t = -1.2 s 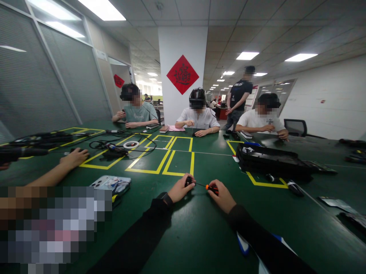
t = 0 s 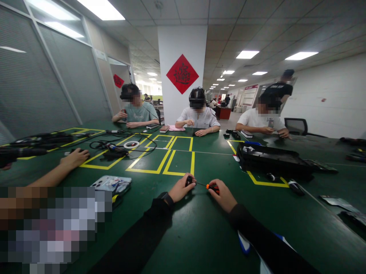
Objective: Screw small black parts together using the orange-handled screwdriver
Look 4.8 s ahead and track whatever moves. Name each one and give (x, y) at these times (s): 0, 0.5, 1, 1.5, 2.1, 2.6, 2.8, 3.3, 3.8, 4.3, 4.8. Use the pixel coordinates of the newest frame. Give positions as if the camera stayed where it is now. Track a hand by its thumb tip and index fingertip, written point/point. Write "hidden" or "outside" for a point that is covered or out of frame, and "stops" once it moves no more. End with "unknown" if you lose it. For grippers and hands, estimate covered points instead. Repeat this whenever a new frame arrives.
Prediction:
orange-handled screwdriver: (209, 186) (209, 187) (209, 187) (209, 186) (210, 186) (210, 187) (209, 188) (210, 191) (211, 191) stops
small black mouse-like device: (189, 180) (189, 180) (189, 181) (189, 181) (188, 181) (187, 181) (186, 181) (185, 180) (207, 184) (208, 184) (298, 201)
left hand: (195, 183)/(195, 179) (195, 183)/(195, 179) (195, 184)/(195, 179) (195, 186)/(195, 180) (194, 186)/(194, 179) (191, 185)/(193, 179) (189, 186)/(192, 180) (187, 175)/(190, 171) (205, 186)/(205, 175) (204, 187)/(203, 178) (202, 193)/(196, 190)
right hand: (212, 189)/(210, 185) (211, 190)/(209, 186) (211, 190)/(209, 186) (211, 190)/(209, 186) (212, 190)/(209, 186) (212, 190)/(209, 188) (212, 191)/(209, 188) (208, 192)/(208, 187) (208, 189)/(210, 175) (211, 187)/(209, 175) (291, 203)/(294, 195)

